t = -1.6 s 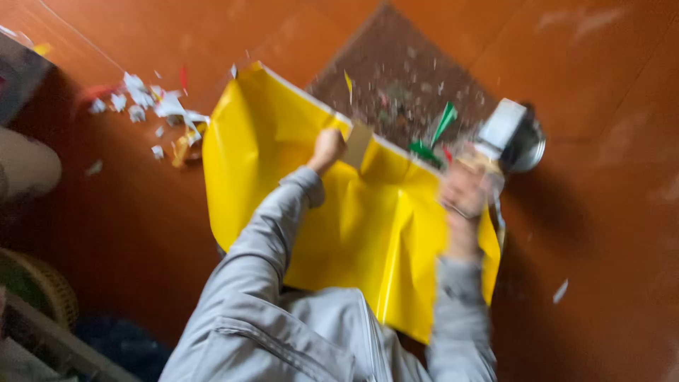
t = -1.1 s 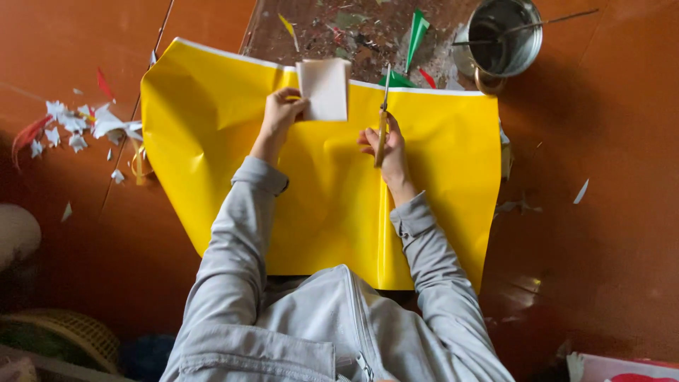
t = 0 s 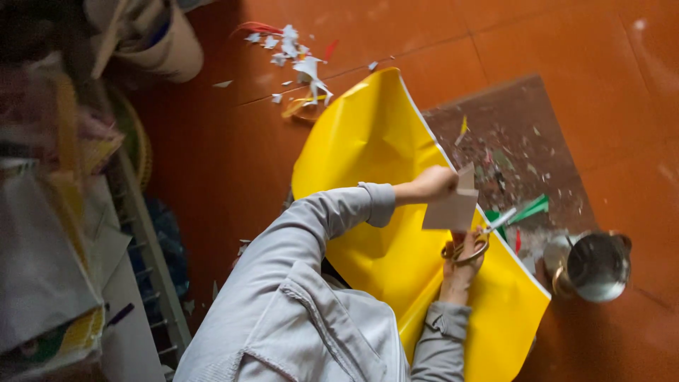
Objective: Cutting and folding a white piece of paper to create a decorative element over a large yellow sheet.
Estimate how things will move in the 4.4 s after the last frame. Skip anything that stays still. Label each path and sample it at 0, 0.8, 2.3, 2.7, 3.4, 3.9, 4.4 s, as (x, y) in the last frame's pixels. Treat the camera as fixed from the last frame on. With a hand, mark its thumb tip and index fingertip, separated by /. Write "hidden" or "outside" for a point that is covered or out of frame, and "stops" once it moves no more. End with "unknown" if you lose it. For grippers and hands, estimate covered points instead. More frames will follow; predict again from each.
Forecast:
gold-handled scissors: (484, 235) (486, 242) (481, 227) (481, 224) (480, 217) (451, 224) (438, 221)
white and yellow paper piece: (448, 212) (450, 229) (439, 214) (448, 205) (450, 194) (456, 163) (456, 165)
cardboard square template: (465, 180) (100, 62) hidden hidden hidden hidden hidden
left hand: (453, 185)/(452, 184) (122, 4)/(133, 18) (435, 189)/(428, 204) (447, 200)/(441, 205) (445, 198)/(447, 198) (447, 168)/(449, 167) (446, 169)/(447, 168)
right hand: (472, 233)/(478, 226) (466, 240)/(482, 236) (462, 222)/(482, 219) (462, 219)/(481, 216) (456, 215)/(480, 210) (443, 236)/(439, 226) (431, 230)/(428, 215)

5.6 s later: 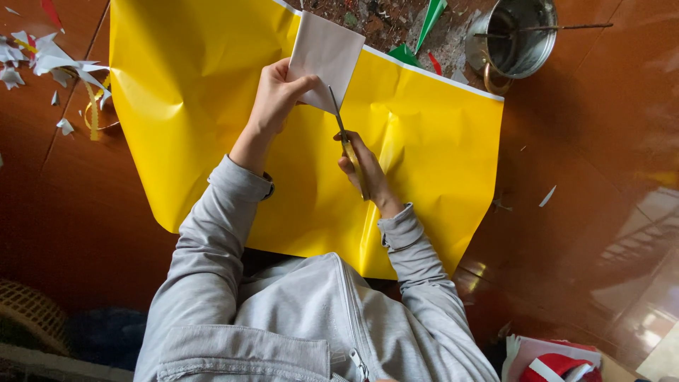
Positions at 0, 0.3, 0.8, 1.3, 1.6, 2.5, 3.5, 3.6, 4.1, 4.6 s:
gold-handled scissors: (346, 141) (341, 139) (341, 138) (344, 137) (340, 141) (345, 137) (347, 135) (347, 138) (524, 155) (482, 214)
white and yellow paper piece: (325, 62) (323, 62) (336, 77) (340, 86) (333, 88) (332, 114) (334, 124) (335, 125) (326, 115) (323, 102)
folded white paper offcut: hidden hidden hidden hidden hidden (357, 92) (359, 74) stops
left hand: (315, 77)/(317, 72) (313, 78)/(314, 70) (323, 93)/(325, 89) (328, 99)/(330, 97) (322, 85)/(321, 87) (334, 91)/(329, 101) (338, 103)/(336, 112) (337, 104)/(336, 110) (333, 91)/(332, 95) (327, 80)/(328, 75)
right hand: (337, 160)/(338, 137) (334, 155)/(333, 143) (335, 150)/(330, 143) (336, 145)/(333, 138) (331, 149)/(353, 115) (334, 150)/(337, 136) (337, 144)/(338, 136) (340, 144)/(339, 135) (513, 156)/(522, 157) (492, 213)/(496, 210)

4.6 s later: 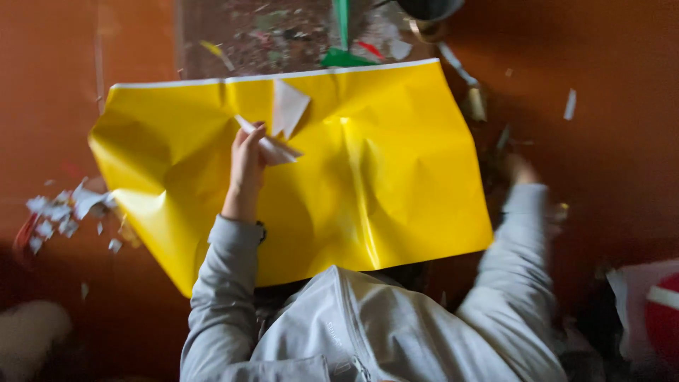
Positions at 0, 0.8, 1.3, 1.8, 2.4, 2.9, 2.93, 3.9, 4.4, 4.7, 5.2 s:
gold-handled scissors: (499, 154) (479, 155) stops
white and yellow paper piece: (271, 146) (292, 148) (292, 149) (304, 143) (303, 150) (304, 151) (301, 151) (298, 141) (300, 138) (290, 141) (301, 143)
small folded white paper triangle: hidden hidden hidden hidden hidden hidden hidden (291, 168) (293, 165) (290, 152) (284, 128)
left hand: (260, 128)/(262, 123) (279, 140)/(292, 125) (290, 138)/(296, 137) (284, 131)/(301, 134) (285, 132)/(300, 136) (291, 140)/(295, 141) (287, 140)/(291, 142) (282, 133)/(294, 125) (289, 134)/(298, 126) (268, 134)/(282, 127) (285, 135)/(301, 135)
right hand: (505, 150)/(510, 143) (306, 147)/(312, 137) (309, 143)/(310, 140) (300, 148)/(301, 131) (306, 142)/(308, 142) (307, 141)/(315, 142) (307, 140)/(316, 141) (299, 149)/(296, 146) (304, 145)/(305, 137) (311, 160)/(314, 152) (307, 148)/(308, 139)

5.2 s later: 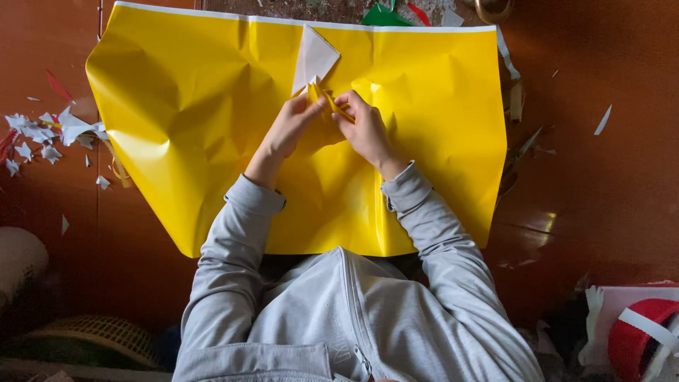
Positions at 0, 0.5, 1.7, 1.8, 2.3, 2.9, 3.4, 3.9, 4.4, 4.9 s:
white and yellow paper piece: (329, 106) (336, 172) (316, 91) (316, 91) (314, 93) (314, 94) (313, 94) (312, 96) (311, 98) (319, 125)
small folded white paper triangle: (314, 85) (300, 99) hidden hidden hidden hidden hidden hidden hidden (308, 95)
left hand: (314, 94)/(331, 96) (335, 142)/(341, 98) (311, 93)/(314, 88) (311, 94)/(315, 90) (312, 96)/(315, 95) (313, 97)/(316, 96) (312, 97)/(316, 95) (313, 98)/(316, 97) (310, 100)/(314, 98) (313, 112)/(321, 109)
right hand: (335, 113)/(337, 103) (339, 128)/(329, 112) (348, 93)/(351, 94) (348, 93)/(351, 93) (349, 91)/(352, 93) (348, 92)/(352, 94) (348, 92)/(351, 94) (349, 91)/(351, 95) (350, 94)/(352, 95) (363, 104)/(359, 106)

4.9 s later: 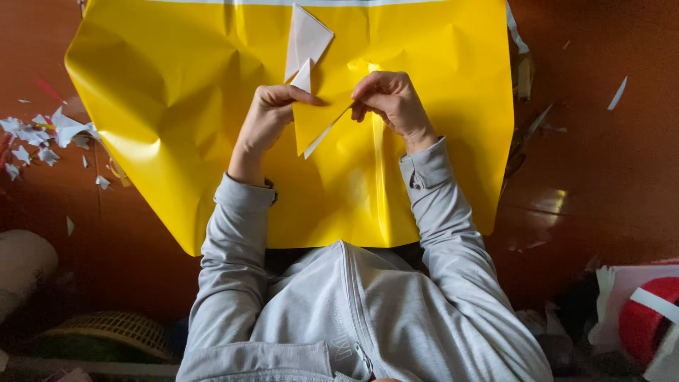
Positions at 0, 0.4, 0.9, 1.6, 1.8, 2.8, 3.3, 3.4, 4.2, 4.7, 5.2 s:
white and yellow paper piece: (316, 117) (324, 125) (327, 144) (333, 136) (337, 135) (356, 129) (332, 126) (333, 126) (330, 126) (336, 133) (348, 124)
left hand: (310, 104)/(317, 100) (300, 113)/(320, 110) (342, 123)/(344, 120) (344, 110)/(343, 109) (347, 107)/(345, 106) (291, 192)/(300, 159) outside outside (219, 296)/(232, 278) (297, 367)/(305, 335) (350, 268)/(363, 265)
right hand: (361, 95)/(357, 97) (367, 103)/(362, 107) (361, 118)/(353, 122) (355, 108)/(345, 95) (350, 103)/(351, 98) (351, 95)/(354, 95) (348, 96)/(350, 94) (348, 96)/(349, 94) (346, 95)/(348, 93) (354, 103)/(355, 104) (366, 96)/(364, 93)

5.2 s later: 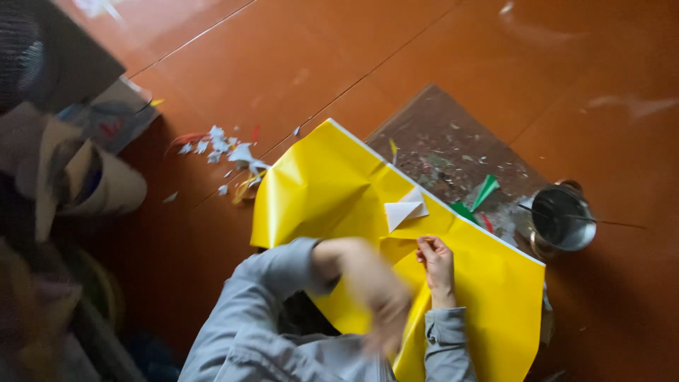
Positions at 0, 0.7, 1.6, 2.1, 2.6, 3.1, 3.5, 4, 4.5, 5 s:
large yellow sheet: (398, 249) (398, 249) (383, 242) (390, 253) (394, 260) (372, 258) (378, 260) (361, 238) stops
white and yellow paper piece: (398, 249) (387, 251) (385, 248) (380, 253) (376, 260) (342, 286) (320, 323) (349, 284) (380, 242) (379, 250)
left hand: (376, 336)/(382, 344) (403, 238)/(402, 236) (255, 231)/(257, 205) (258, 239)/(241, 230) (268, 243)/(248, 224) (240, 289)/(230, 258) (339, 228)/(348, 200) (388, 222)/(386, 228) (387, 232)/(384, 232) (390, 235)/(389, 233)
right hand: (422, 240)/(422, 237) (419, 235)/(411, 236) (409, 242)/(408, 241) (402, 242)/(401, 243) (398, 246)/(396, 246) (361, 259)/(357, 260) (317, 294)/(315, 296) (367, 259)/(361, 259) (408, 234)/(406, 236) (409, 235)/(405, 238)

